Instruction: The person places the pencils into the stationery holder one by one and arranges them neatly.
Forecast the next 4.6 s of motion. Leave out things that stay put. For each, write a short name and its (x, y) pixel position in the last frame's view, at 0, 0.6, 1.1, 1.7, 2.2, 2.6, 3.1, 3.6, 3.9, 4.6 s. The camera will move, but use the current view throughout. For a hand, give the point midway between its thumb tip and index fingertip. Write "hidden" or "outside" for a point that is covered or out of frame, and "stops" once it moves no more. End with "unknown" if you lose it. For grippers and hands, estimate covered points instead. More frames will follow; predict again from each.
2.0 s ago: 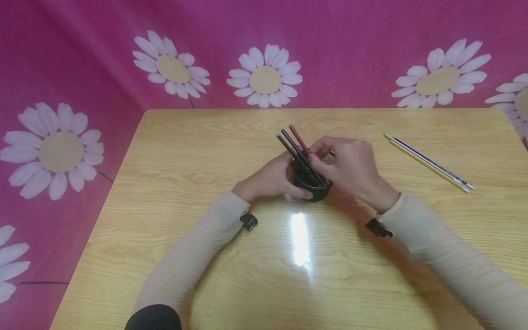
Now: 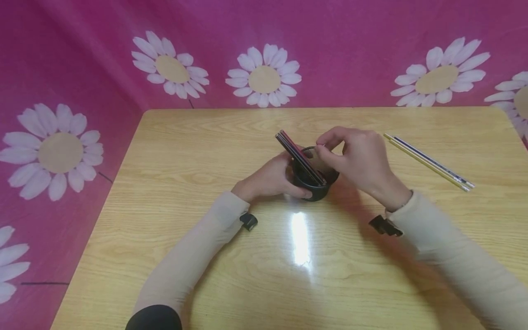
yellow pencil: (429, 166) (429, 166) (429, 166) (429, 166) (429, 166) (427, 165) (425, 165) (425, 165) (423, 166) (409, 160)
right hand: (320, 148) (346, 140) (365, 139) (391, 147) (406, 150) (410, 153) (411, 157) (410, 156) (408, 157) (397, 146)

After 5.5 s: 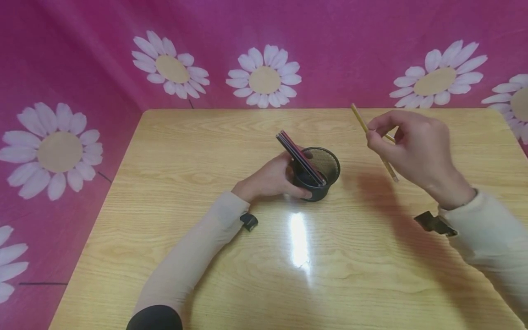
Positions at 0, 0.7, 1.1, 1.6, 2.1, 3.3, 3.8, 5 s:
yellow pencil: (375, 143) (348, 126) (334, 121) (315, 136) (312, 152) (300, 160) stops
right hand: (370, 133) (348, 118) (337, 114) (318, 128) (313, 146) (301, 157) (300, 159) (325, 149)

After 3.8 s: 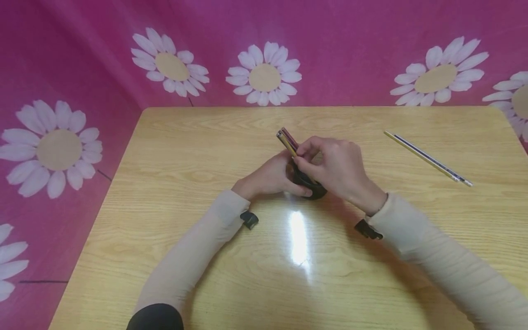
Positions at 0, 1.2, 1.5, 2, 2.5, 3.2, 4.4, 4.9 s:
right hand: (300, 157) (325, 147) (347, 145) (370, 147) (392, 149) (412, 151) (418, 157) (416, 156)

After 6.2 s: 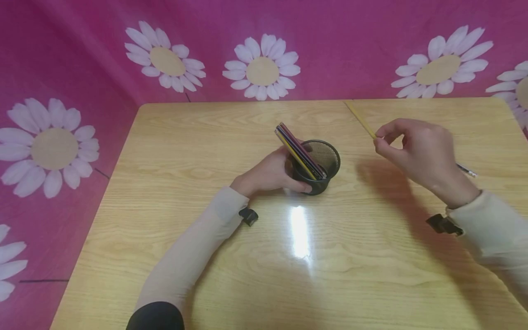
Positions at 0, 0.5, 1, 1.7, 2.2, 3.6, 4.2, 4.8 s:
yellow pencil: (374, 138) (356, 132) (342, 125) (323, 117) (317, 124) (304, 145) stops
right hand: (376, 141) (361, 139) (348, 132) (331, 129) (324, 133) (311, 148) (310, 150) (314, 148)

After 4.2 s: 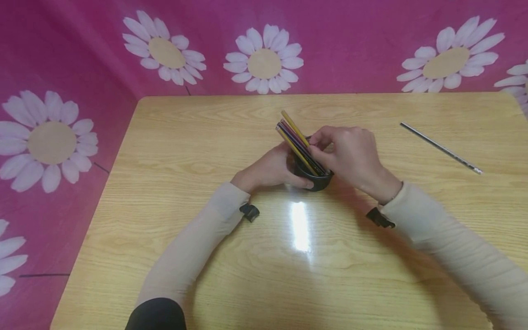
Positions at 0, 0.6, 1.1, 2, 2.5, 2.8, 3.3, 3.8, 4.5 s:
dark blue pencil: (441, 148) (441, 148) (441, 148) (441, 148) (441, 147) (442, 146) (434, 145) (414, 140) (380, 135)
right hand: (313, 146) (317, 144) (348, 130) (413, 133) (430, 140) (432, 143) (424, 141) (407, 136) (377, 134)

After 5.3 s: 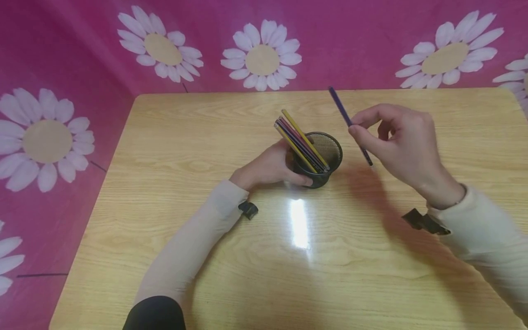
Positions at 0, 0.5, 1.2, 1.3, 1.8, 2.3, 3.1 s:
dark blue pencil: (351, 126) (337, 117) (315, 119) (314, 122) (309, 130) (305, 137) (303, 140)
right hand: (352, 127) (340, 121) (319, 120) (318, 123) (312, 131) (307, 138) (307, 142)

